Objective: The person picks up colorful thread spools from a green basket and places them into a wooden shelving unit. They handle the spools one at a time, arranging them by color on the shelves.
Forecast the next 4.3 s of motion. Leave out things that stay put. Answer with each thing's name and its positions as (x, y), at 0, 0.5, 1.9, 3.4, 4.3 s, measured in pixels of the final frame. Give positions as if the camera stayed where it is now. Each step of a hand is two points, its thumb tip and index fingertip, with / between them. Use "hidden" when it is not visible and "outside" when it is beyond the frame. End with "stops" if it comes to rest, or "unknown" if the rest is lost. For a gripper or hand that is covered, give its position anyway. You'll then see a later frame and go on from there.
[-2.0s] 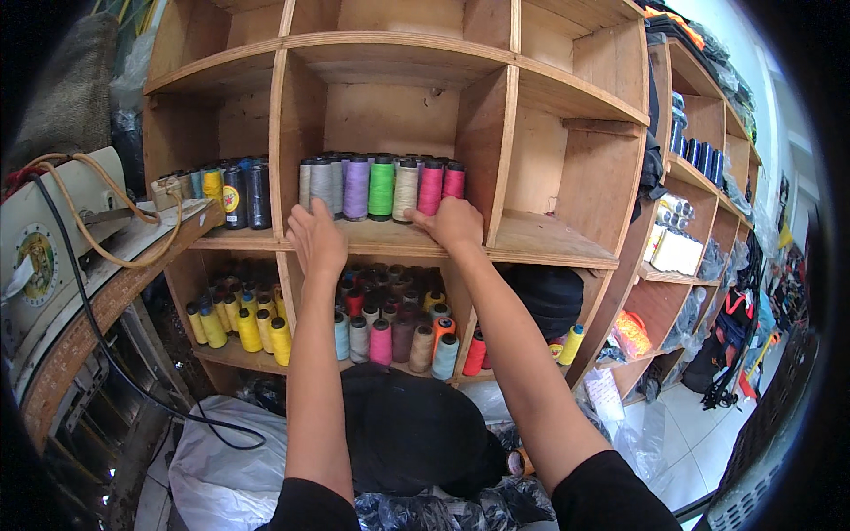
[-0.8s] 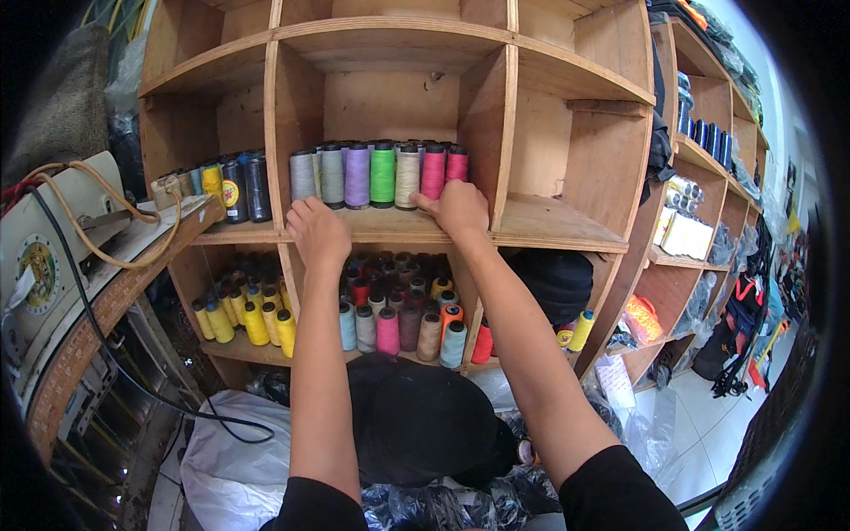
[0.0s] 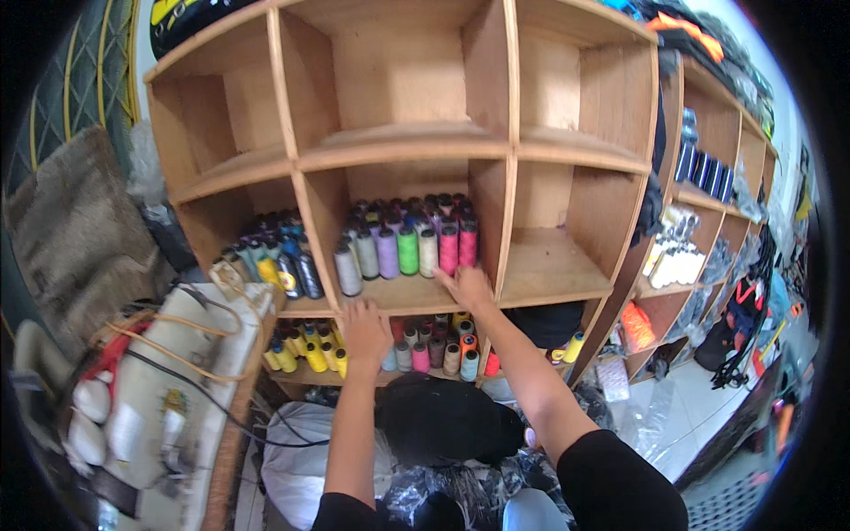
left hand: (383, 315)/(369, 302) outside unknown
right hand: (435, 271)/(458, 286) outside unknown

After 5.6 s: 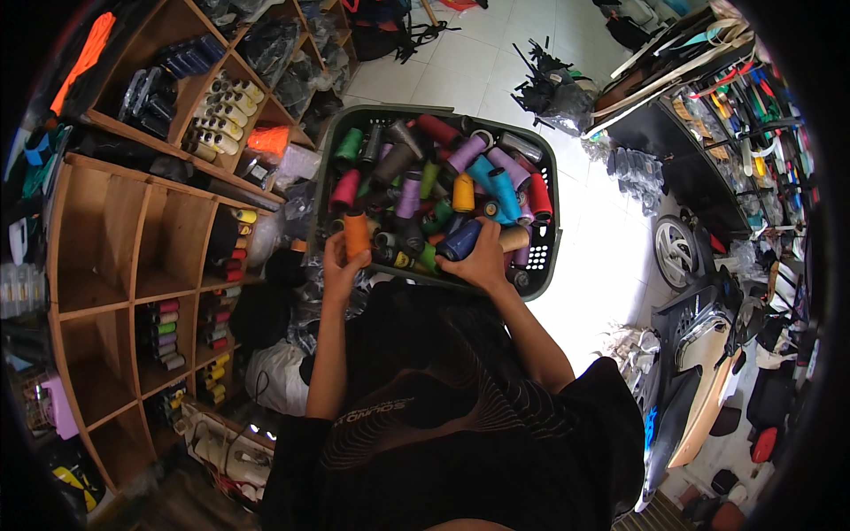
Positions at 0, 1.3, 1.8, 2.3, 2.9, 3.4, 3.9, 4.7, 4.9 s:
orange thread spool: (356, 236) (348, 253) (390, 240) (449, 245) stops
navy blue thread spool: (460, 240) (436, 238) hidden hidden hidden hidden hidden hidden hidden
dark green thread spool: hidden hidden (470, 211) (469, 229) hidden hidden hidden hidden hidden
dark brown thread spool: (392, 163) (392, 163) (392, 163) (392, 163) (392, 163) (406, 180) (426, 212) (423, 225) (423, 225)
left hand: (367, 252)/(349, 231) (357, 261)/(344, 252) (395, 253)/(383, 235) (418, 267)/(416, 242) (372, 249)/(357, 230) (371, 249)/(359, 233) (369, 223)/(364, 217) (360, 222)/(355, 223) (361, 221)/(356, 222)
right hand: (441, 257)/(480, 219) (446, 222)/(444, 201) (461, 220)/(483, 203) (467, 242)/(488, 230) (390, 212)/(385, 187) (389, 234)/(387, 206) (399, 258)/(410, 225) (411, 139)/(412, 129) (420, 153)/(415, 141)

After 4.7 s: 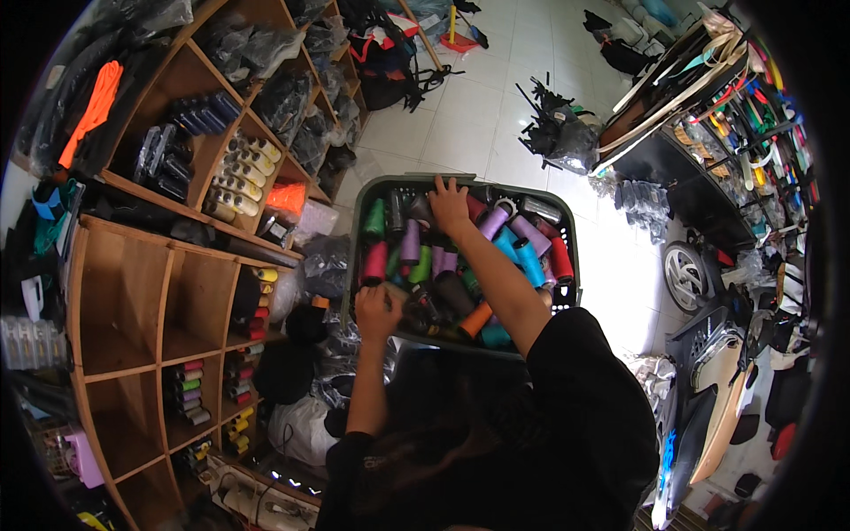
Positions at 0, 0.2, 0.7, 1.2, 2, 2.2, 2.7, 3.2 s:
black thread spool with orange core: hidden (432, 229) (442, 244) (430, 266) (426, 277) (414, 285) (437, 298) (432, 298)
left hand: (391, 294)/(386, 295) (392, 293)/(387, 294) (392, 293)/(386, 291) (394, 296)/(384, 277) (405, 275)/(388, 264) (422, 270)/(410, 262) (459, 292)/(448, 278) (451, 287)/(440, 279)
right hand: (433, 205)/(433, 195) (443, 220)/(438, 209) (447, 255)/(467, 249) (445, 268)/(459, 275) (450, 280)/(439, 291) (430, 295)/(430, 300) (436, 337)/(434, 288) (429, 326)/(434, 280)

